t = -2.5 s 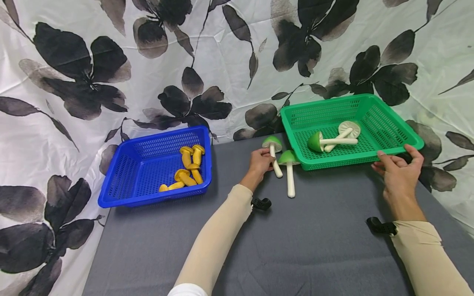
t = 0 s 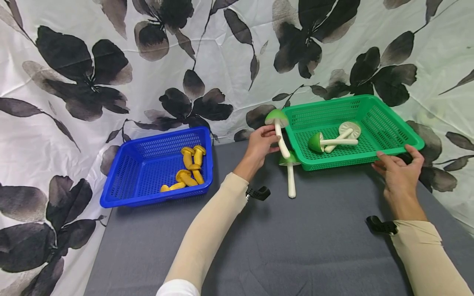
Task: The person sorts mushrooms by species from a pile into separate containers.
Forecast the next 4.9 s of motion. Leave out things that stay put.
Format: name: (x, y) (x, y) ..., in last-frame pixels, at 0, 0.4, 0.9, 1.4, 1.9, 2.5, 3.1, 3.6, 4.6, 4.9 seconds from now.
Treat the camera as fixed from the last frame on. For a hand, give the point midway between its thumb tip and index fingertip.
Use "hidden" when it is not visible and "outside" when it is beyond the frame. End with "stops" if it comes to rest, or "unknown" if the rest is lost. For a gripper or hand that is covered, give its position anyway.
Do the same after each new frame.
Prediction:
green-capped mushroom with curved white stem: (279, 130) (284, 126) (289, 122) (298, 120) (319, 135) stops
left hand: (285, 131) (291, 127) (295, 121) (300, 119) (289, 125) (277, 143) (277, 156) (282, 163) (293, 172) (296, 174)

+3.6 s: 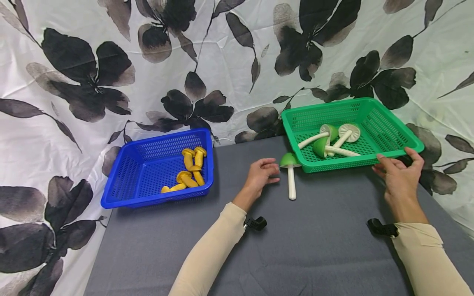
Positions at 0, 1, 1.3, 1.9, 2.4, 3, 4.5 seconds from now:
green-capped mushroom with straight white stem: (291, 173) (291, 173) (292, 174) (288, 172) (278, 165) (276, 153) (296, 124)
left hand: (282, 164) (294, 174) (296, 176) (294, 174) (284, 167) (282, 155) (302, 125)

